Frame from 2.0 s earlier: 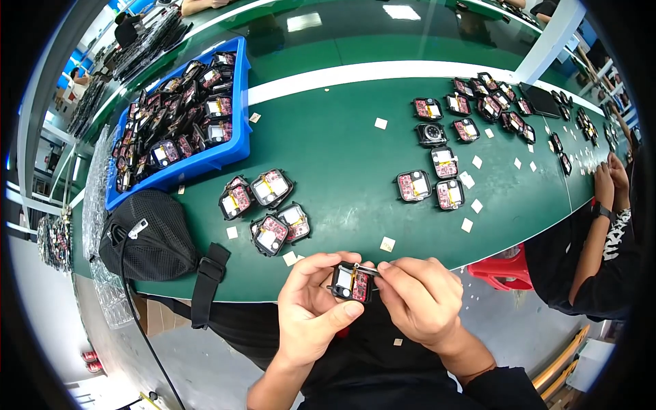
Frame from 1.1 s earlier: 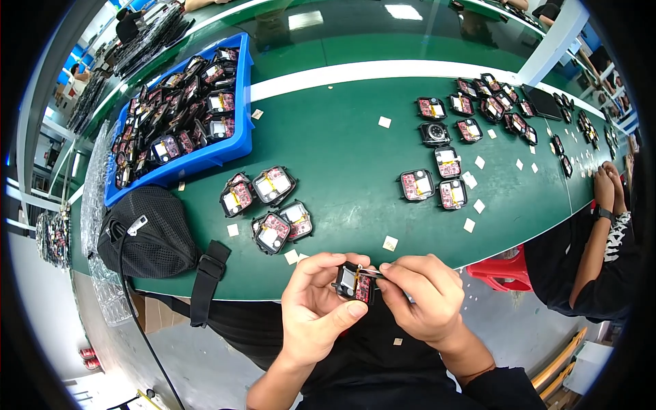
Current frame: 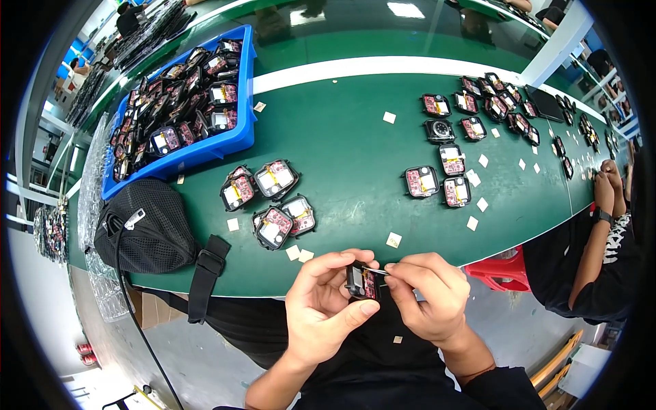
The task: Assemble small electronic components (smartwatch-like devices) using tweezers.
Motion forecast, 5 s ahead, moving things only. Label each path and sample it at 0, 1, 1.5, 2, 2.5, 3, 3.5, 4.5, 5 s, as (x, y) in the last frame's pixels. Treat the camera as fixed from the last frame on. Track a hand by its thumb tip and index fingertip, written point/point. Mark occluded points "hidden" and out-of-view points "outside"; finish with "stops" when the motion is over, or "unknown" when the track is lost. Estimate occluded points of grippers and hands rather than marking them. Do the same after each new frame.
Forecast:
metal tweezers: (379, 272) (380, 270) (377, 268) (397, 251) (374, 248) (371, 250) (369, 248) (374, 233) (372, 233)
open black smartwatch case: (363, 282) (360, 282) (362, 279) (316, 278) (261, 219) (281, 223) stops
open black smartwatch case: (238, 191) (238, 191) (238, 191) (238, 191) (238, 191) (238, 191) (283, 186) (294, 180) (300, 178)
open black smartwatch case: (275, 178) (275, 178) (275, 178) (275, 178) (275, 178) (275, 178) (311, 201) (332, 189) (338, 183)
left hand: (378, 310)/(344, 252) (373, 310)/(346, 244) (373, 305)/(347, 247) (336, 306)/(293, 255) (278, 235)/(235, 201) (299, 234)/(265, 181) (299, 221)/(286, 178) (324, 217)/(321, 179) (353, 208)/(335, 162)
right hand: (386, 277)/(392, 267) (386, 277)/(391, 267) (383, 273)/(388, 262) (398, 255)/(404, 244) (379, 255)/(385, 243) (377, 257)/(385, 244) (377, 256)/(383, 243) (384, 245)/(382, 225) (384, 243)/(382, 223)

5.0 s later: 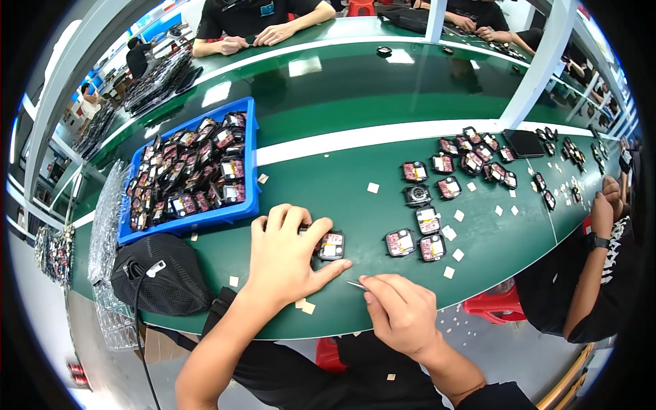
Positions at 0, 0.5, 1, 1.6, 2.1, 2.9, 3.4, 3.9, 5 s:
open black smartwatch case: (282, 280) (282, 280) (282, 280) (282, 280) (282, 280) (282, 280) (291, 267) (298, 255) (171, 134)
open black smartwatch case: (298, 241) (303, 239) (309, 237) (294, 226) (229, 197) hidden hidden hidden hidden
open black smartwatch case: (330, 245) (328, 249) (319, 223) (311, 210) (256, 174) (159, 145) hidden hidden hidden
left hand: (343, 265)/(327, 227) (343, 262)/(320, 234) (317, 226)/(304, 225) (308, 215)/(294, 215) (245, 182)/(225, 187) (168, 145)/(144, 151) (324, 294)/(316, 264) (316, 252)/(297, 238) (179, 123)/(165, 132)

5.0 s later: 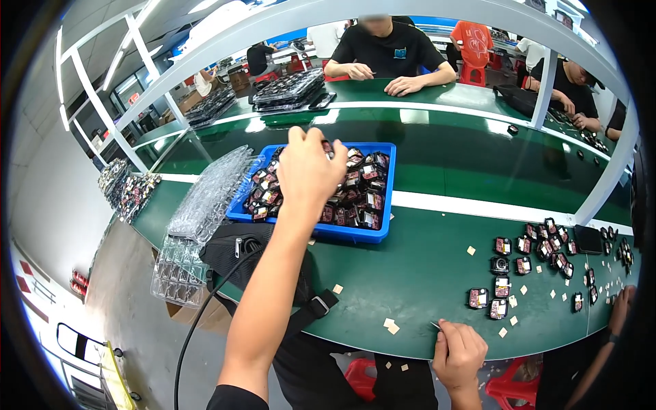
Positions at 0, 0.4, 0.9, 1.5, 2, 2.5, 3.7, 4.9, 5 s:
metal tweezers: (436, 326) (432, 328) (471, 327) (491, 324) (461, 323) (441, 321) (435, 324) stops
open black smartwatch case: (478, 298) (478, 298) (478, 298) (452, 322) (426, 335) (419, 328) stops
left hand: (336, 144)/(320, 146) (314, 154)/(289, 152) (459, 322)/(470, 292) (457, 335)/(458, 316) (421, 355)/(434, 317) (417, 347)/(418, 315) (420, 347)/(426, 303) stops
right hand: (443, 334)/(444, 324) (439, 336)/(441, 323) (470, 334)/(475, 322) (490, 328)/(494, 318) (468, 332)/(472, 316) (444, 335)/(450, 321) stops

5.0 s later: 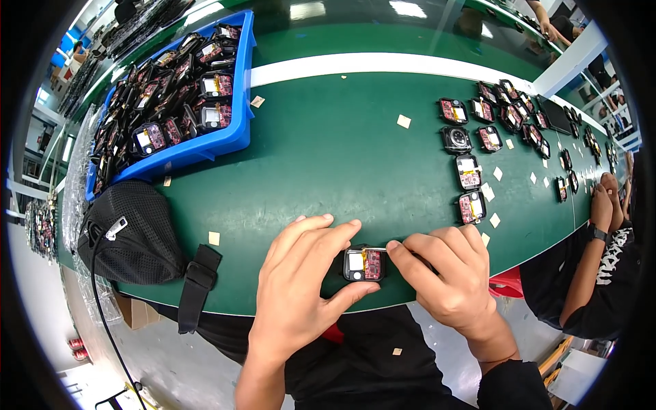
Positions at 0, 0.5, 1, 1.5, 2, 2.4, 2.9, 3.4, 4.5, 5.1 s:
metal tweezers: (379, 250) (410, 243) (473, 225) (471, 229) (460, 267) (430, 325) (398, 253) (392, 250) (397, 248) (388, 244)
open black smartwatch case: (364, 264) (362, 265) (361, 262) (184, 102) hidden hidden hidden hidden hidden hidden
open black smartwatch case: (472, 207) (472, 207) (471, 207) (468, 209) (450, 235) (400, 298) (373, 259) hidden (381, 257) (376, 256)
left hand: (368, 288)/(353, 224) (365, 289)/(358, 241) (366, 284)/(359, 243) (198, 116)/(167, 90) (368, 260)/(360, 199) (381, 304)/(403, 254) (365, 276)/(360, 222) unknown
right hand: (404, 263)/(401, 247) (432, 255)/(427, 239) (458, 227)/(479, 206) (458, 227)/(478, 209) (435, 263)/(460, 229) (388, 318)/(415, 278) (395, 263)/(403, 238) (404, 259)/(408, 243) (407, 256)/(408, 245) (403, 256)/(403, 241)

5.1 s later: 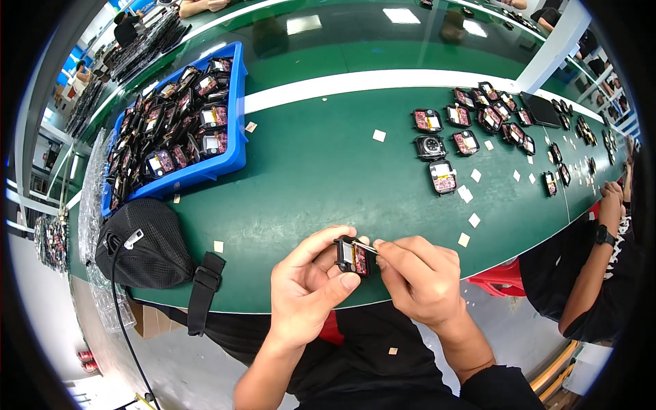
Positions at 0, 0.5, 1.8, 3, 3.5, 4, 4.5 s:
metal tweezers: (368, 248) (437, 196) (412, 286) (368, 252) stops
open black smartwatch case: (353, 257) (318, 242) hidden hidden hidden hidden hidden
open black smartwatch case: (443, 177) (442, 175) (370, 270) (352, 260) stops
left hand: (357, 278)/(345, 227) (327, 273)/(296, 210) (378, 303)/(366, 235) (359, 289)/(341, 232) (360, 290)/(342, 232) (364, 289)/(346, 233) (365, 288)/(348, 231)
right hand: (384, 258)/(380, 244) (429, 210)/(445, 185) (363, 308)/(390, 264) (380, 261)/(379, 245) stops

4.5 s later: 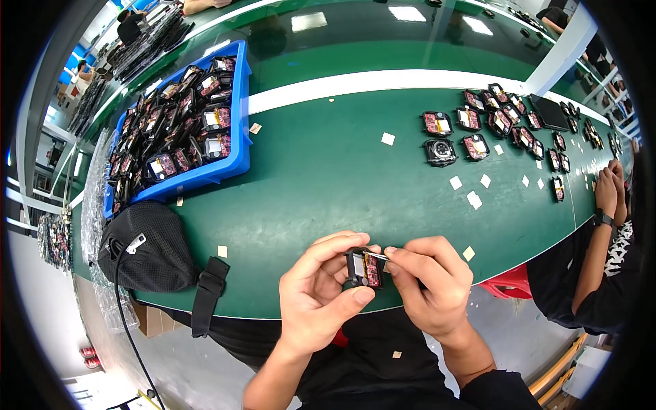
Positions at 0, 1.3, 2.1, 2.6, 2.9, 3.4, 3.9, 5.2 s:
metal tweezers: (379, 256) (375, 252) (439, 187) (431, 204) (449, 193) (420, 228) (375, 237) (372, 248)
open black smartwatch case: (364, 269) (365, 263) (329, 254) (129, 132) hidden hidden hidden hidden
black smartwatch case with round sensor: (441, 152) (441, 152) (435, 168) (430, 195) (425, 208) (392, 265) (338, 253) (352, 258)
left hand: (372, 296)/(356, 238) (371, 285)/(352, 232) (340, 279)/(320, 246) (137, 126)/(130, 127) (234, 177)/(224, 145) (388, 284)/(381, 221) (339, 279)/(323, 216) (367, 286)/(343, 227)
right hand: (388, 266)/(390, 252) (390, 263)/(386, 249) (430, 195)/(449, 170) (422, 203)/(440, 187) (432, 193)/(436, 198) (398, 233)/(387, 251) (380, 255)/(377, 220) (389, 260)/(384, 246)

